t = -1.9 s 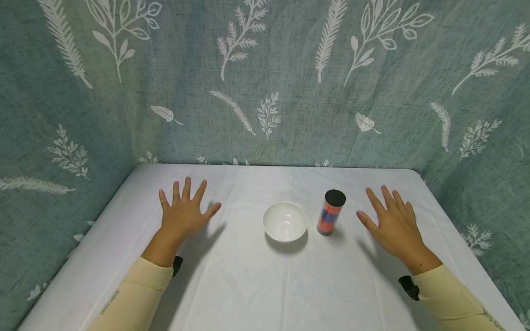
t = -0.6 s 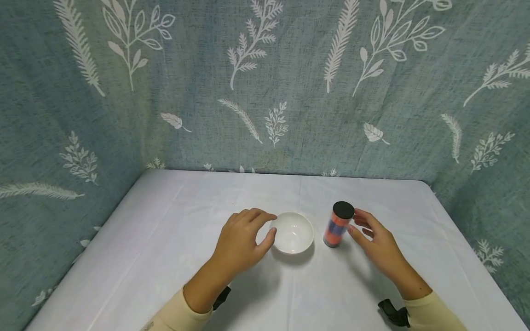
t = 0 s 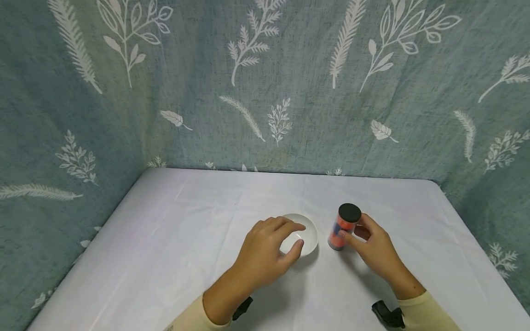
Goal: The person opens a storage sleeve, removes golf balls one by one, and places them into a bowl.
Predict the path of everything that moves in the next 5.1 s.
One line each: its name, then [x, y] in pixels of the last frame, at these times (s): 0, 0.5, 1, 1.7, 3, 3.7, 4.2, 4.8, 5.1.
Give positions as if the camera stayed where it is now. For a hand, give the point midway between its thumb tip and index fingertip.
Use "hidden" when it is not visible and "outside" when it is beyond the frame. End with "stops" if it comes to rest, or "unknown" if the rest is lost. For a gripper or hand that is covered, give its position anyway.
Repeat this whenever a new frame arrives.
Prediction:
clear plastic storage sleeve: [343, 229] [340, 235] [333, 247] [327, 259] [328, 266] [331, 269] [333, 265] stops
black round cap: [349, 212] [345, 215] [333, 226] [323, 240] [308, 256] [306, 258] [306, 255] stops
orange golf ball: [346, 222] [342, 226] [334, 239] [326, 252] [320, 262] [319, 264] [320, 261] stops
blue golf ball: [341, 231] [338, 239] [332, 252] hidden [332, 270] [333, 272] [335, 267] stops
left hand: [296, 234] [293, 233] [297, 233] [301, 236] [311, 252] [310, 255] [309, 251] stops
right hand: [334, 224] [331, 227] [322, 239] [315, 251] [307, 265] [307, 266] [309, 261] stops

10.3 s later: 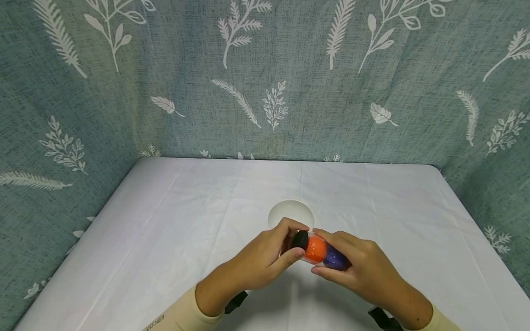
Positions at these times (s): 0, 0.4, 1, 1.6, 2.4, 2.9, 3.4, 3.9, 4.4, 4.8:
clear plastic storage sleeve: [330, 255] [330, 254] [330, 255] [329, 253] [334, 249] [348, 239] [363, 227] [364, 224] [361, 224] [359, 226]
black round cap: [300, 242] [300, 241] [300, 240] [295, 235] [295, 233] [306, 241] [327, 263] [325, 269] [325, 277] [325, 278]
orange golf ball: [316, 249] [315, 249] [316, 248] [315, 247] [320, 244] [334, 232] [351, 218] [351, 215] [349, 217] [347, 218]
blue golf ball: [336, 257] [336, 257] [337, 257] [337, 257] [342, 253] [356, 243] [371, 233] [372, 229] [369, 230] [367, 232]
left hand: [300, 239] [300, 238] [300, 238] [293, 232] [292, 231] [302, 242] [321, 264] [323, 268] [317, 275] [323, 278]
right hand: [304, 251] [305, 251] [305, 251] [307, 250] [310, 246] [325, 235] [342, 222] [343, 219] [340, 220] [339, 220]

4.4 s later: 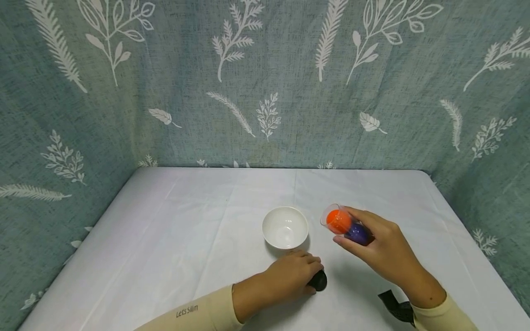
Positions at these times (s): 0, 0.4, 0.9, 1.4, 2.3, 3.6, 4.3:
clear plastic storage sleeve: [350, 228] [348, 230] [345, 232] [339, 241] [327, 253] stops
orange golf ball: [339, 222] [337, 223] [334, 225] [327, 235] [313, 248] stops
blue golf ball: [358, 234] [356, 235] [353, 236] [346, 245] [334, 255] stops
left hand: [310, 279] [316, 282] [303, 258] [290, 231] [294, 242] [299, 248] [301, 250]
right hand: [330, 224] [329, 224] [326, 228] [317, 237] [305, 251] stops

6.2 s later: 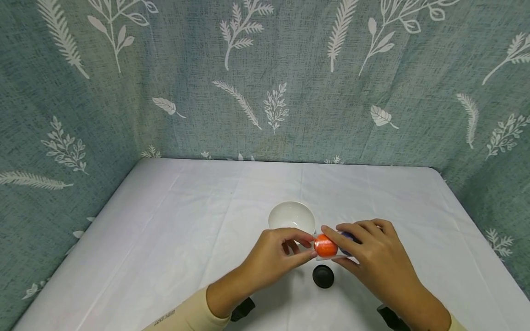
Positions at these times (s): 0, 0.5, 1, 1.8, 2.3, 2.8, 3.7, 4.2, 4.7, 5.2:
orange golf ball: [325, 246] [325, 245] [322, 242] [317, 241] [317, 241] [315, 242] [312, 241] [308, 239] [297, 226] [297, 221]
blue golf ball: [349, 243] [348, 241] [344, 241] [339, 240] stops
left hand: [310, 248] [311, 248] [308, 245] [305, 241] [306, 243] [306, 242] [306, 240] [302, 238] [291, 227] [292, 221]

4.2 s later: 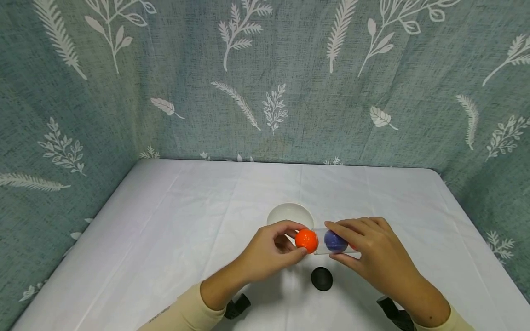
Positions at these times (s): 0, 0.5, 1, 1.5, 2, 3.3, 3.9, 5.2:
orange golf ball: [306, 241] [296, 228] [296, 223] [297, 223] [300, 235] [291, 238] stops
left hand: [301, 240] [290, 229] [291, 223] [291, 223] [293, 234] [305, 240] [310, 244] [313, 249]

